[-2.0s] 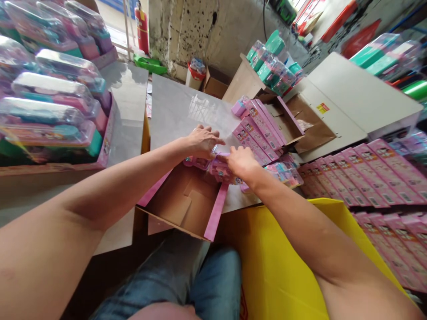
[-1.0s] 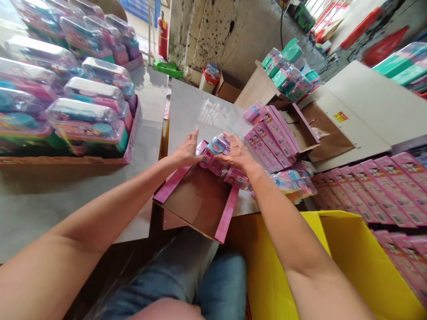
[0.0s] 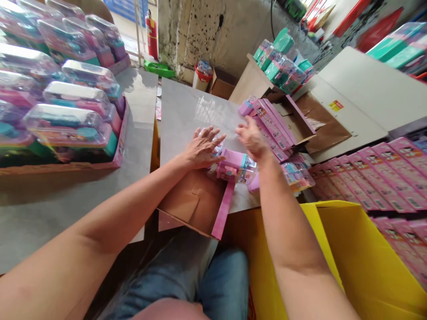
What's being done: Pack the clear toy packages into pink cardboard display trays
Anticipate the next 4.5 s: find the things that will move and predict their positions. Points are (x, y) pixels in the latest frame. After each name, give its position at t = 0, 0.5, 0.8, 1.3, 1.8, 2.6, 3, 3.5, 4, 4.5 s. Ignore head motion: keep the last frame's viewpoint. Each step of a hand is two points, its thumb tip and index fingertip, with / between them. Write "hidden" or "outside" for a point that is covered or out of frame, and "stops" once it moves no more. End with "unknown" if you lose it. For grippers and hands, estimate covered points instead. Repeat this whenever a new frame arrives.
purple toy package with clear lid: (207, 150) (209, 151) (208, 148) (209, 148) (208, 147) (202, 144) (200, 142) (204, 145) stops
purple toy package with clear lid: (235, 167) (237, 167) (239, 160) (233, 163) (227, 164) (228, 163) (223, 164) (225, 165) (226, 166) (235, 163)
left hand: (224, 157)/(226, 135) (226, 156)/(224, 139) (223, 154)/(223, 139) (224, 154)/(224, 139) (222, 153)/(224, 139) (217, 148)/(218, 131) (218, 142)/(215, 126) (220, 148)/(222, 132) (220, 147)/(222, 131) (221, 152)/(226, 139)
right hand: (237, 126)/(239, 114) (236, 176)/(256, 156) (242, 169)/(258, 143) (229, 169)/(231, 149) (228, 166)/(229, 158) (215, 171)/(214, 159) (211, 158)/(212, 160) (219, 161)/(219, 160) (223, 140)/(219, 147) (230, 131)/(227, 128)

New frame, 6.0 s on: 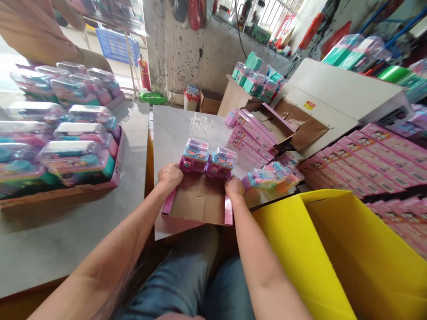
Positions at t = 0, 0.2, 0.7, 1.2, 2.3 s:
purple toy package with clear lid: (222, 164) (222, 164) (228, 161) (227, 165) (233, 162)
left hand: (181, 171)/(179, 172) (181, 172)/(180, 171) (225, 151)/(223, 147) (235, 155)/(234, 152) (230, 162)/(231, 146)
right hand: (229, 180)/(230, 181) (231, 179)/(231, 181) (229, 178)/(230, 180) (231, 170)/(231, 172) unknown

